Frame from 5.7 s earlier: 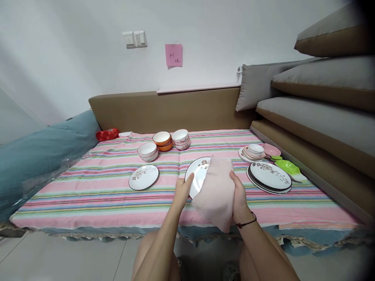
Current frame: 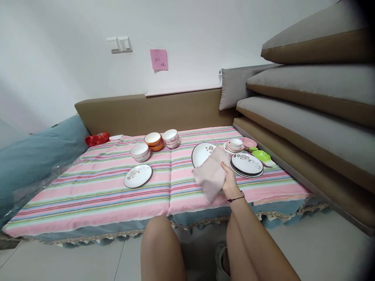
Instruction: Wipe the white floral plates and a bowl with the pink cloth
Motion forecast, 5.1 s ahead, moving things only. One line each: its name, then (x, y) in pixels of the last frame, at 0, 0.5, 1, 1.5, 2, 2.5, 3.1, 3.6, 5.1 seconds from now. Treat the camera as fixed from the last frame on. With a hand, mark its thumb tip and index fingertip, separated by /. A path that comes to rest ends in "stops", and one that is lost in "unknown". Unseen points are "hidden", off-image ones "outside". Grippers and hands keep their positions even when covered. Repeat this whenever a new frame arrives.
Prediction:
large white floral plate: (208, 158) (207, 159) (202, 160) (194, 169) (193, 171) (194, 175) (195, 178) (192, 181) (193, 182)
pink cloth: (212, 174) (211, 174) (207, 173) (201, 176) (196, 176) (192, 178) (197, 177) (200, 180) (193, 183)
right hand: (220, 162)/(215, 160) (219, 162)/(213, 161) (214, 162)/(207, 162) (205, 165)/(206, 162) (200, 166)/(207, 155) (186, 180)/(186, 164) (196, 166)/(199, 158) (203, 167)/(200, 164) (185, 182)/(183, 171)

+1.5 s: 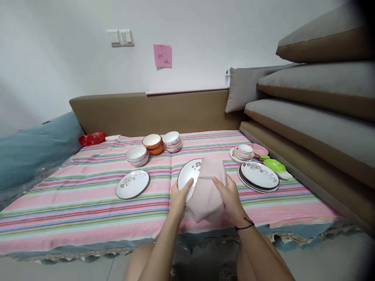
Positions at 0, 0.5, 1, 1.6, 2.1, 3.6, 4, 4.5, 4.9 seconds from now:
large white floral plate: (199, 181) (197, 184) (198, 188) (201, 194) (196, 196) (198, 198) (195, 198) (202, 207) (201, 207)
pink cloth: (207, 190) (201, 190) (196, 193) (202, 191) (205, 195) (197, 199) (197, 199) (203, 201) (204, 205)
left hand: (192, 178)/(188, 176) (190, 182)/(187, 179) (183, 178)/(186, 177) (183, 179)/(191, 187) (176, 177)/(184, 184) (194, 186)/(191, 184) (182, 180)/(187, 190) (194, 184)/(192, 198) (189, 184)/(191, 195)
right hand: (212, 178)/(213, 173) (206, 178)/(214, 164) (188, 194)/(189, 174) (201, 178)/(204, 167) (210, 179)/(205, 175) (187, 197)/(184, 183) (186, 197)/(181, 180) (192, 190)/(186, 178) (198, 181)/(199, 179)

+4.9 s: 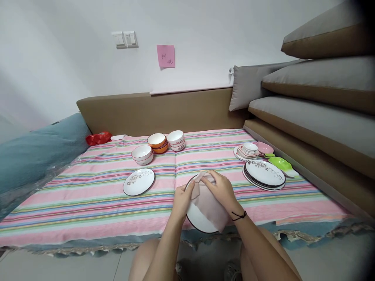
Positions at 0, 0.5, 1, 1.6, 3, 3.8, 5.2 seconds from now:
large white floral plate: (207, 203) (195, 184) (204, 206) (204, 201) (207, 214) (205, 201) (205, 200)
pink cloth: (211, 201) (210, 195) (214, 202) (213, 199) (214, 210) (213, 197) (214, 193)
left hand: (196, 181)/(198, 191) (178, 173)/(183, 177) (194, 176)/(199, 192) (191, 174)/(197, 186) (202, 184)/(198, 197) (186, 174)/(193, 183) (188, 175)/(192, 187)
right hand: (204, 178)/(205, 176) (209, 177)/(208, 178) (208, 180)/(214, 187) (209, 176)/(216, 183) (202, 186)/(213, 191) (209, 178)/(210, 182) (218, 172)/(224, 183)

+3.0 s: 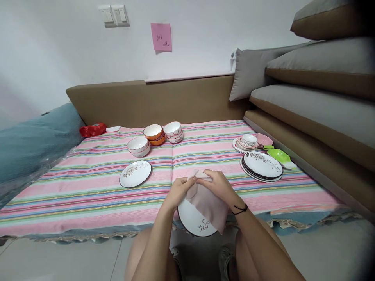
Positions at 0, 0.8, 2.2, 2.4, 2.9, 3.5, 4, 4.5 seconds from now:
large white floral plate: (202, 206) (200, 192) (200, 191) (190, 176) (188, 176) (233, 160) (270, 163) (268, 162)
pink cloth: (209, 202) (209, 189) (210, 186) (211, 182) (216, 189) (212, 182) stops
left hand: (197, 176)/(194, 190) (181, 166)/(189, 176) (183, 168)/(187, 180) (167, 167)/(175, 169) (163, 168)/(172, 166) (168, 163)/(173, 158) (162, 163)/(170, 162) (164, 163)/(173, 162)
right hand: (198, 178)/(208, 183) (205, 170)/(206, 174) (214, 164)/(220, 176) (218, 163)/(225, 174) (215, 157)/(207, 155) (247, 161)/(245, 160) (278, 170)/(281, 168) (275, 169)/(278, 169)

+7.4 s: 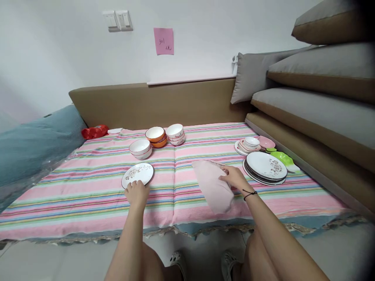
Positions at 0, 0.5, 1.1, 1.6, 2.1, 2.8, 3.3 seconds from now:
smaller white floral plate: (138, 176) (151, 181) (183, 184) stops
pink cloth: (214, 185) (214, 186) (214, 186) (215, 183) (219, 193) (198, 197) (203, 189)
left hand: (148, 183)/(143, 183) (158, 177)/(159, 184) (202, 188)/(197, 196) (209, 202)/(210, 200) (201, 181)/(197, 162) (169, 163)/(169, 168) (169, 167)/(170, 170)
right hand: (220, 178)/(219, 175) (220, 178)/(223, 180) (217, 180)/(214, 176) (227, 161)/(225, 161) (210, 181)/(204, 171) (216, 181)/(225, 183) (225, 163)/(227, 164)

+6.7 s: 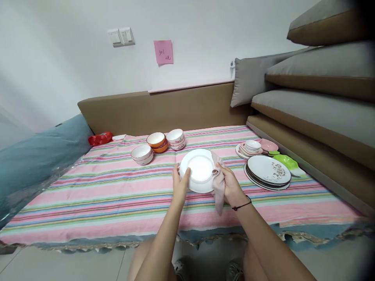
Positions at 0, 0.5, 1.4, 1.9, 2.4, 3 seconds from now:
smaller white floral plate: (199, 170) (200, 175) (199, 181) (195, 176) (201, 195) (192, 172)
pink cloth: (219, 183) (217, 183) (212, 180) (215, 177) (208, 187) (208, 179)
left hand: (189, 168)/(182, 162) (196, 174)/(189, 167) (198, 181)/(196, 177) (187, 175)/(185, 169) (199, 176)/(193, 190) (171, 165)/(179, 166)
right hand: (216, 163)/(214, 163) (222, 160)/(216, 157) (215, 165)/(207, 165) (217, 162)/(213, 170) (207, 169)/(212, 180) (217, 161)/(220, 174)

